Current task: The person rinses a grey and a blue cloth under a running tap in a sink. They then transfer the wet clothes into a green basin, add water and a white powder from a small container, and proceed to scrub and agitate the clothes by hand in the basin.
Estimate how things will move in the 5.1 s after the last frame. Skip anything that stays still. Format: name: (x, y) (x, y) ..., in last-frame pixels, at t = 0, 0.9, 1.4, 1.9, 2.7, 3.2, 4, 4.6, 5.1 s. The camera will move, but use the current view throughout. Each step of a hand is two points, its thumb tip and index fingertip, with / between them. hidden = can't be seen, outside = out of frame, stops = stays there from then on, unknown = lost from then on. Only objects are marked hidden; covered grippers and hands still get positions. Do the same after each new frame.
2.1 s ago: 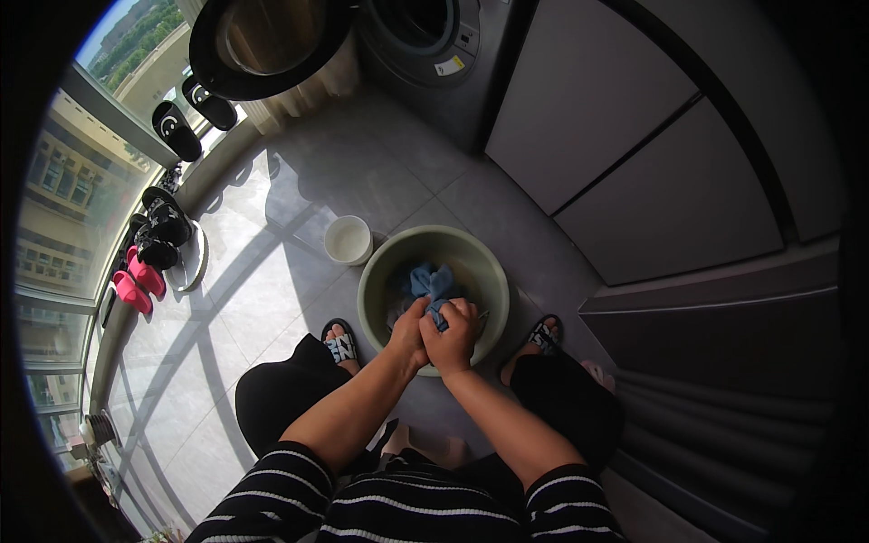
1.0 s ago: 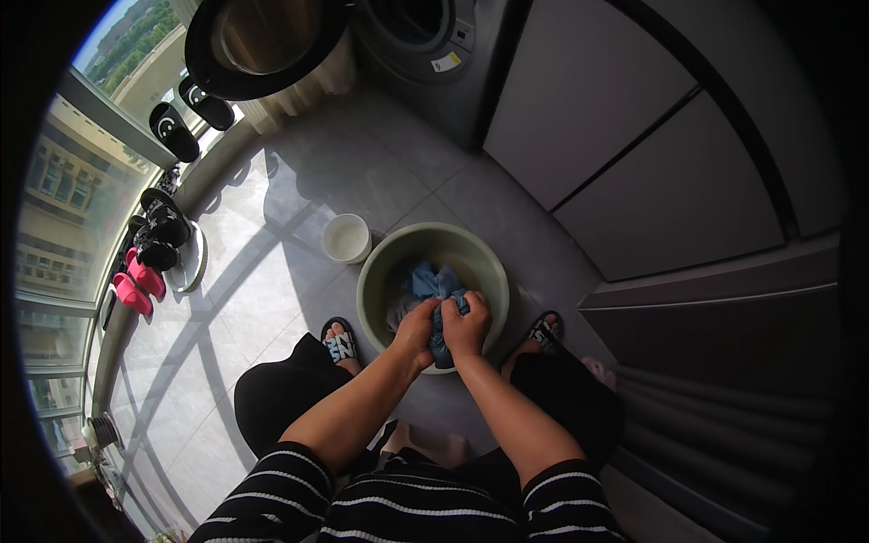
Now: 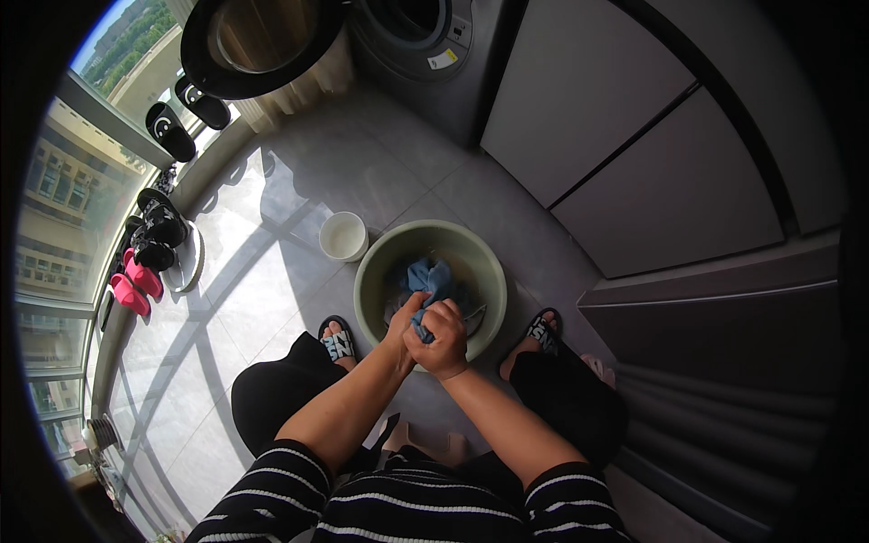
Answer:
left hand: (421, 295)/(436, 302) (411, 266)/(447, 276) (415, 289)/(430, 298) (433, 290)/(444, 297) (441, 294)/(444, 302) (405, 279)/(393, 274) (406, 296)/(421, 295) (417, 296)/(431, 302) (431, 308)/(434, 305)
right hand: (413, 326)/(427, 329) (448, 308)/(455, 312) (407, 327)/(419, 332) (444, 299)/(450, 299) (465, 289)/(473, 301) (441, 320)/(442, 313) (408, 325)/(425, 317) (390, 337)/(406, 342) (445, 300)/(452, 312)

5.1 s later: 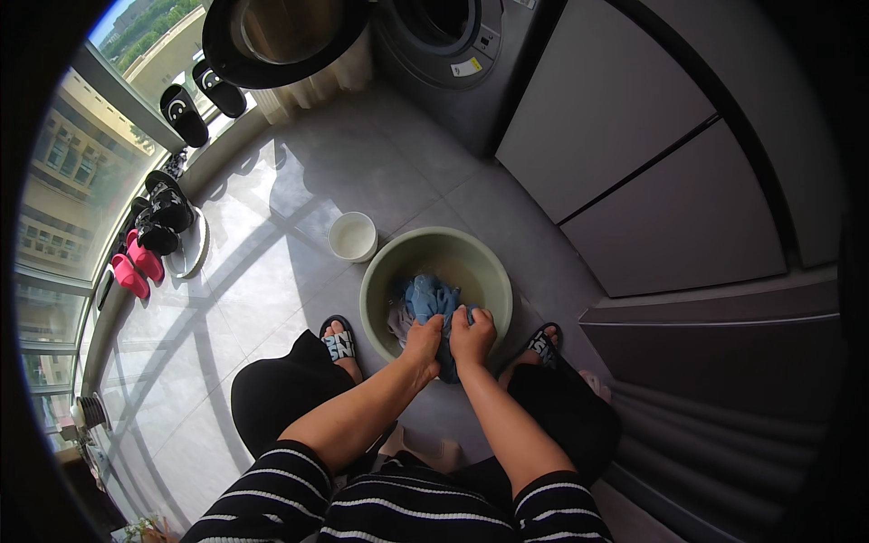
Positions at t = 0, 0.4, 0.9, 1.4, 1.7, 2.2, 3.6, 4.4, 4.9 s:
blue cloth: (433, 307) (437, 309) (433, 281) (425, 277) (422, 279) (422, 273) (416, 286) (425, 289) (422, 292)
left hand: (440, 316)/(443, 313) (441, 312)/(449, 311) (392, 271)/(413, 268) (420, 275)/(422, 274) (405, 272)/(428, 281) (416, 279)/(430, 286) (387, 256)/(413, 253) (429, 305)/(439, 310) (405, 294)/(424, 295)
right hand: (456, 309)/(461, 322) (462, 306)/(468, 321) (493, 277)/(485, 292) (452, 287)/(454, 282) (413, 285)/(423, 290) (418, 276)/(424, 294) (453, 303)/(453, 304) (436, 287)/(437, 302) (403, 291)/(408, 307)

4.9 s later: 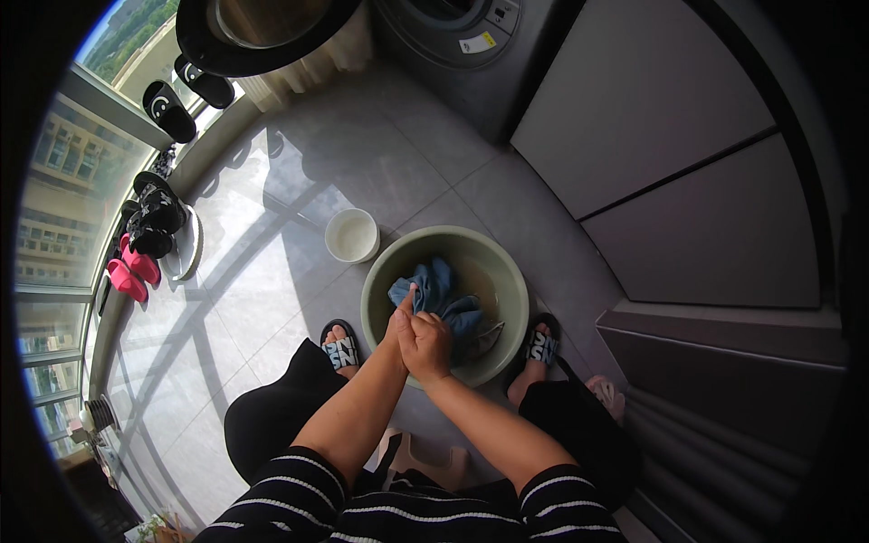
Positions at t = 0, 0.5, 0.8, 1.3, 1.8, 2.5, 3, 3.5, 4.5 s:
blue cloth: (440, 301) (450, 294) (456, 298) (453, 306) (436, 295) (443, 314) (459, 319) (437, 314) (452, 322)
left hand: (421, 300)/(441, 301) (446, 303)/(463, 309) (431, 302)/(446, 304) (458, 304)/(477, 307) (383, 269)/(408, 268) (413, 290)/(432, 289) (419, 317)/(394, 307) (379, 243)/(371, 235) (430, 307)/(431, 300)
right hand: (419, 304)/(423, 320) (448, 281)/(446, 301) (431, 297)/(435, 316) (478, 265)/(474, 286) (477, 314)/(480, 306) (481, 293)/(474, 296) (540, 318)/(543, 323) (451, 317)/(457, 309) (505, 308)/(507, 305)

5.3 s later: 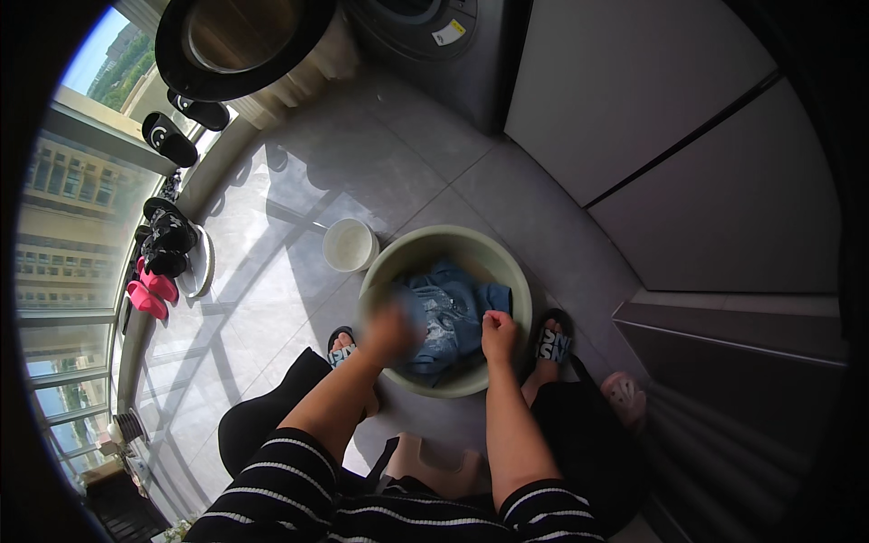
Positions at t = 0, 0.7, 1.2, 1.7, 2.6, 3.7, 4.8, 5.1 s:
blue cloth: (448, 322) (436, 322) (440, 296) (449, 300) (461, 353) (458, 337) (460, 337) (451, 336)
left hand: (427, 338)/(412, 307) (406, 302)/(411, 301) (420, 270)/(417, 278) (449, 291)/(446, 286) (433, 296)/(452, 307) (425, 313)/(444, 317) (420, 310)/(438, 312) (428, 298)/(446, 299)
right hand: (486, 314)/(487, 312) (451, 313)/(463, 321) (466, 271)/(470, 282) (460, 302)/(461, 279) (438, 303)/(449, 306) (419, 319)/(426, 334) (420, 313)/(422, 327) (509, 271)/(499, 298)

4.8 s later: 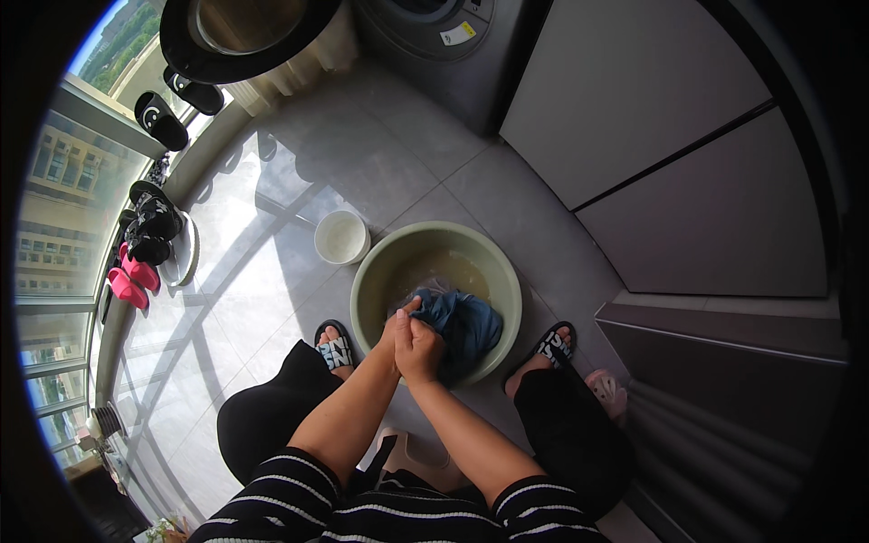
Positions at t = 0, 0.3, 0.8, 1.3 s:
blue cloth: (458, 330) (449, 328) (437, 308) (445, 326)
left hand: (416, 303)/(434, 305) (425, 291)/(443, 292) (393, 294)/(404, 288) (419, 297)/(430, 297)
right hand: (419, 305)/(419, 319) (504, 267)/(493, 294) (475, 315)/(488, 288) (485, 328)/(461, 300)

